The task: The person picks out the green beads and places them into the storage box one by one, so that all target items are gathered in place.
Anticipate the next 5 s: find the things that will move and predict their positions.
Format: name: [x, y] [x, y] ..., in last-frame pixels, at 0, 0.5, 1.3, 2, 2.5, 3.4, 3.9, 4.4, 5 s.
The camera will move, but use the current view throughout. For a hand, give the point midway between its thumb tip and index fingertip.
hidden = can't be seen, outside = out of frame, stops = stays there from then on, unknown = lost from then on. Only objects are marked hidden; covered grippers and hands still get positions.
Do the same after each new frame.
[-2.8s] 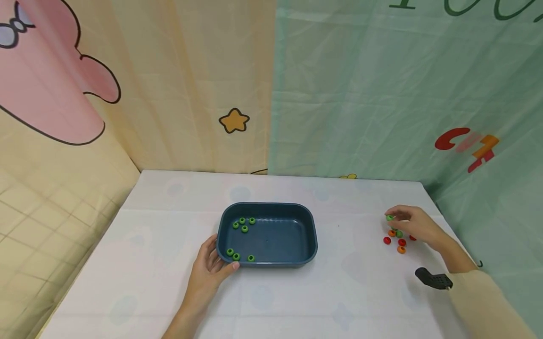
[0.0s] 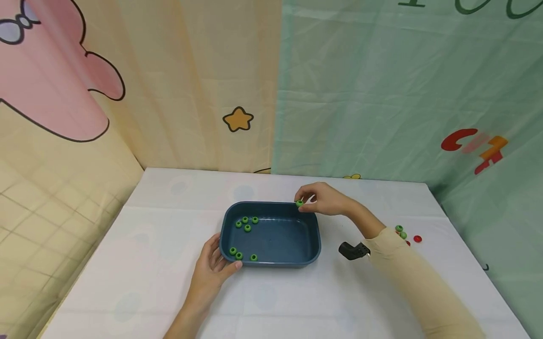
green bead: [300, 203] [276, 201] [247, 232] stops
right hand: [296, 208] [272, 207] [267, 205] [295, 206] [321, 208] [366, 219] [388, 220] [406, 228] [402, 236]

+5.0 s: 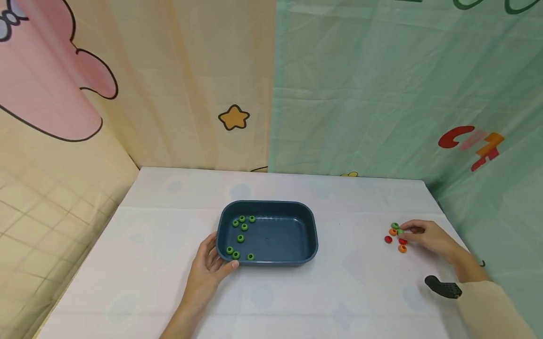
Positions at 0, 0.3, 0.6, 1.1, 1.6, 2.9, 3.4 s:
green bead: [400, 232] [400, 232] [403, 229] [400, 223] [389, 216] [338, 210] [320, 203]
right hand: [399, 234] [400, 234] [401, 233] [399, 226] [387, 218] [336, 213] [317, 208]

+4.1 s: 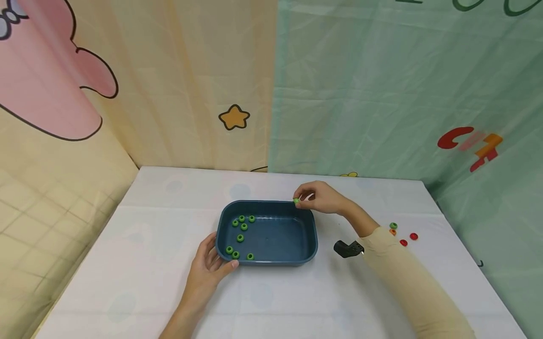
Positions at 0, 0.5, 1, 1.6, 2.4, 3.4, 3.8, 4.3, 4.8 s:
green bead: [296, 201] [282, 202] [272, 221] stops
right hand: [293, 204] [279, 206] [285, 205] [302, 207] [342, 206] [384, 214] [388, 220] [391, 227] [389, 228]

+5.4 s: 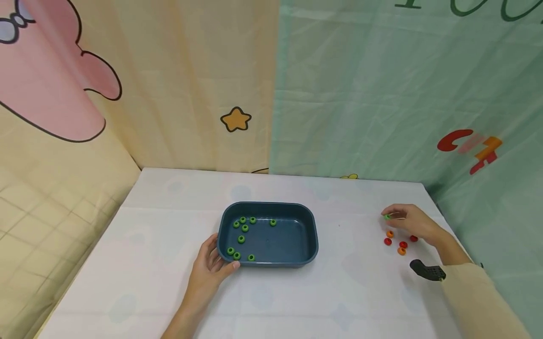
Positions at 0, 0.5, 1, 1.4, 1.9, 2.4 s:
green bead: [387, 217] [361, 215] [349, 209] [332, 207] [311, 204] [292, 204]
right hand: [383, 220] [358, 218] [345, 213] [329, 210] [307, 208] [287, 210]

